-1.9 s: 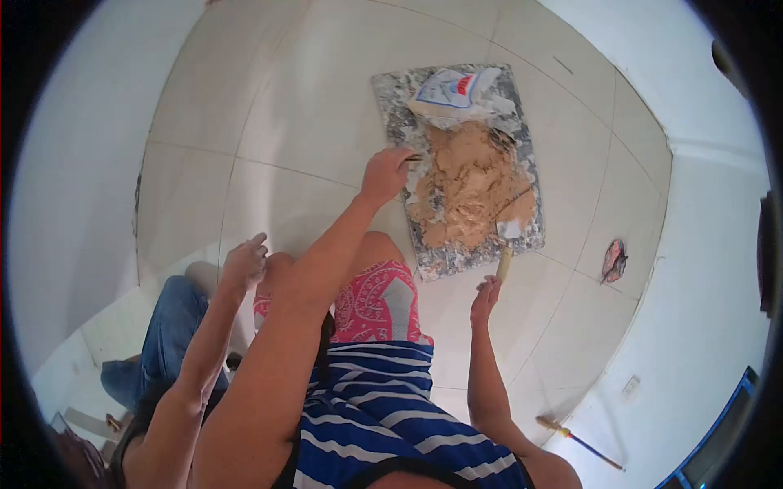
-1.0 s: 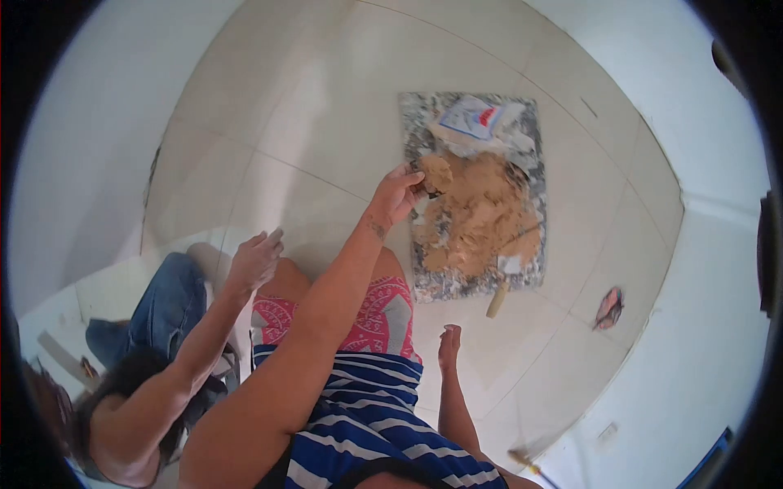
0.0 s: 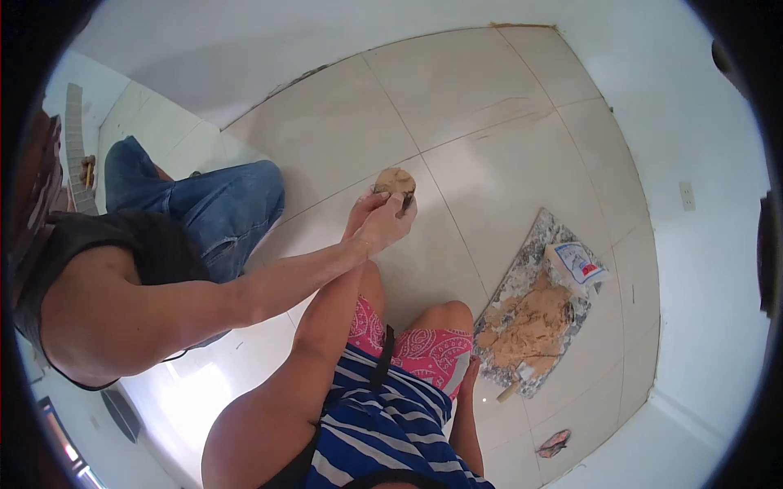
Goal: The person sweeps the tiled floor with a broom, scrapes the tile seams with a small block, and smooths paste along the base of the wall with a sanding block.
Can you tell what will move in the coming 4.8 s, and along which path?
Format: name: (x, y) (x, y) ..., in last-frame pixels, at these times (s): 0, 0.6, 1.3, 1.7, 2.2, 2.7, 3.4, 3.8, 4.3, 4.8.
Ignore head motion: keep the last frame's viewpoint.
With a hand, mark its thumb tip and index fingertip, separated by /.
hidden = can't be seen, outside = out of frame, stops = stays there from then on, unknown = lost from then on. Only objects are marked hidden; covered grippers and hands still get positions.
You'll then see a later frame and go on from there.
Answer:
small dark scraper block coated with tan paste: (395, 186) (331, 78) stops
left hand: (387, 188)/(397, 188) (362, 187)/(354, 180) (366, 152)/(349, 145) stops
right hand: (472, 359)/(467, 357) (508, 306)/(503, 306) (491, 187)/(494, 194) (489, 179)/(492, 194) stops

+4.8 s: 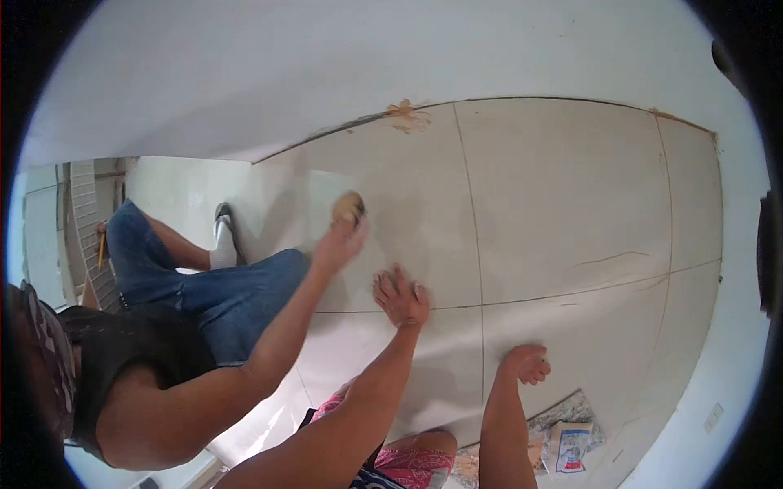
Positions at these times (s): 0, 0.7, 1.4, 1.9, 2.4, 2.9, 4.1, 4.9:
mottled grey mixing board with tan paste: (538, 445) (538, 445) (538, 445) (538, 445) (538, 445) (538, 445) (526, 457) (522, 445)
left hand: (416, 285)/(395, 265) (652, 239)/(664, 189) (439, 361)/(440, 334) (449, 385)/(454, 367) (458, 441)/(460, 430) (481, 446)/(481, 439) (487, 437)/(487, 429) (506, 435)/(498, 433)
right hand: (543, 347)/(539, 365) (542, 347)/(537, 362) (535, 324)/(536, 339) (547, 352)/(546, 357) (502, 428)/(497, 426) (467, 482)/(466, 481) (440, 487)/(441, 483) outside/(487, 488)

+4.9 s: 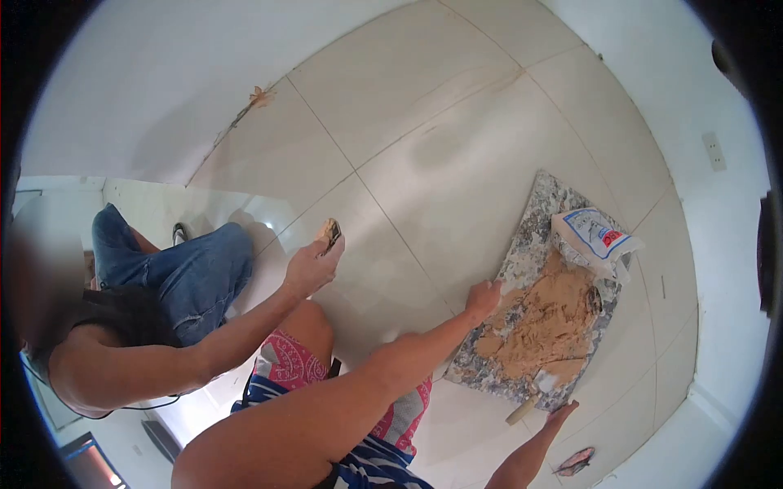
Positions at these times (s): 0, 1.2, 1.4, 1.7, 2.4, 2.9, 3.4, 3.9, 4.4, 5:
mottled grey mixing board with tan paste: (547, 300) (507, 334) (507, 351) (503, 330) (492, 322) stops
left hand: (501, 289)/(495, 297) outside outside outside (498, 471)/(508, 464) (449, 484)/(460, 475) (394, 461)/(368, 460) (406, 470)/(378, 471) stops
right hand: (575, 402)/(564, 394) (612, 401)/(609, 387) (616, 403)/(612, 390) (615, 410)/(608, 393) (572, 442)/(570, 449) (574, 440)/(568, 448) (575, 449)/(569, 455) (574, 450)/(568, 455) stops

